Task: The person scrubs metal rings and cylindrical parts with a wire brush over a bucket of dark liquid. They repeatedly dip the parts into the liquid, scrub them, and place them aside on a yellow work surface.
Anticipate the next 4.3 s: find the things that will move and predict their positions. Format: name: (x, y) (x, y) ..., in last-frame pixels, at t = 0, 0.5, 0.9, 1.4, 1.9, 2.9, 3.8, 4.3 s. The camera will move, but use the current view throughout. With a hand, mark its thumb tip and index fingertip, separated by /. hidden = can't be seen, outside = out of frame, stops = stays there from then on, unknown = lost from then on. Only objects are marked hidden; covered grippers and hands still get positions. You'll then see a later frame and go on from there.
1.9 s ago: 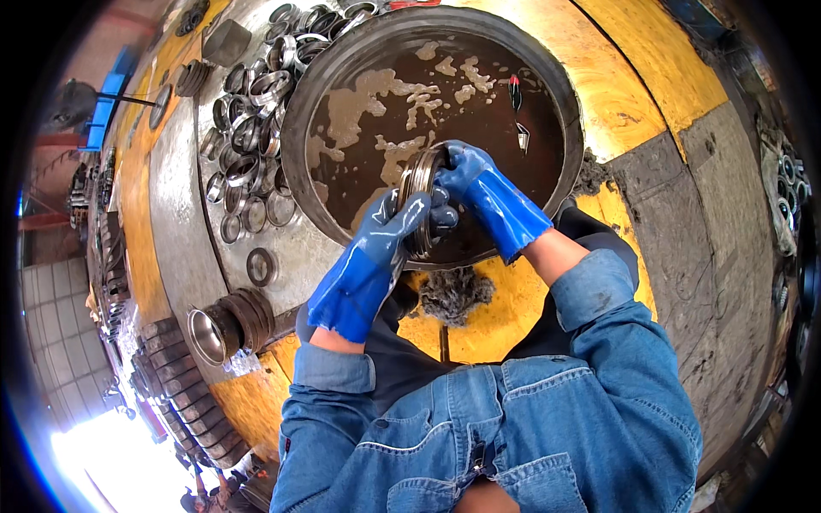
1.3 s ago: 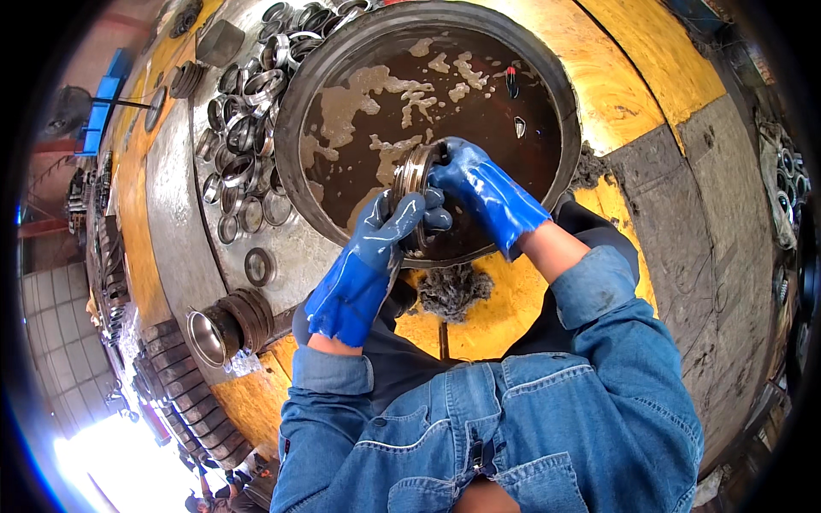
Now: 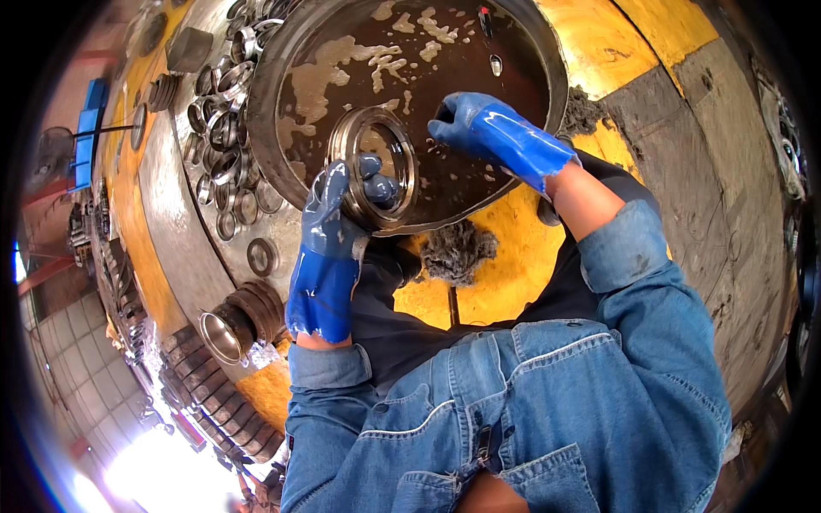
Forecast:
stacked steel bearing rings: (373, 168) (373, 169) (355, 158) (337, 156) (376, 151) (380, 149) (393, 175) (388, 181)
black brush with red tip: (486, 24) (486, 24) (486, 24) (472, 25) (353, 150) (472, 168) (479, 154) (476, 158)
left hand: (324, 164)/(356, 158) (315, 153)/(352, 150) (285, 151)/(321, 146) (260, 161)/(291, 162) (321, 124)/(358, 123) (337, 129)/(355, 118) (357, 163)/(371, 157) (367, 160)/(375, 164)
right hand: (429, 132)/(443, 123) (476, 84)/(508, 75) (477, 33)/(499, 38) (486, 55)/(494, 54) (397, 115)/(402, 98) (482, 138)/(496, 131) (475, 139)/(488, 136) (487, 138)/(501, 135)

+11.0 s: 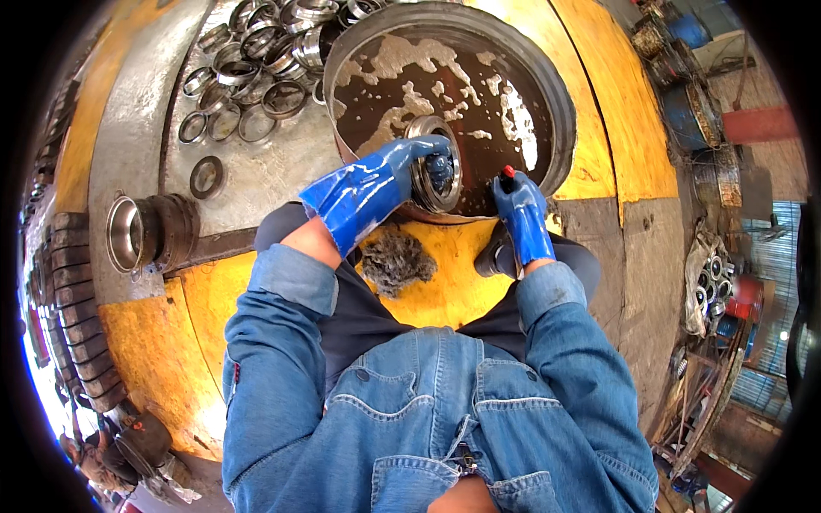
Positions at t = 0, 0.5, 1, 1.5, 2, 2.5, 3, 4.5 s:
stacked steel bearing rings: (434, 164) (433, 164) (432, 164) (431, 163) (431, 164) (434, 164) (310, 55) hidden
black brush with red tip: (507, 181) (506, 181) (505, 181) (504, 179) (505, 181) (509, 181) (508, 189) (518, 148)
left hand: (439, 141)/(449, 145) (437, 142)/(445, 146) (438, 137)/(441, 144) (439, 136)/(443, 143) (439, 136)/(442, 144) (439, 138)/(447, 142) (320, 24)/(320, 30) (449, 176)/(427, 155)
right hand: (495, 179)/(506, 183) (495, 180)/(505, 183) (494, 179)/(505, 183) (493, 179)/(505, 181) (495, 179)/(505, 182) (496, 178)/(507, 182) (496, 183)/(506, 181) (505, 150)/(511, 156)

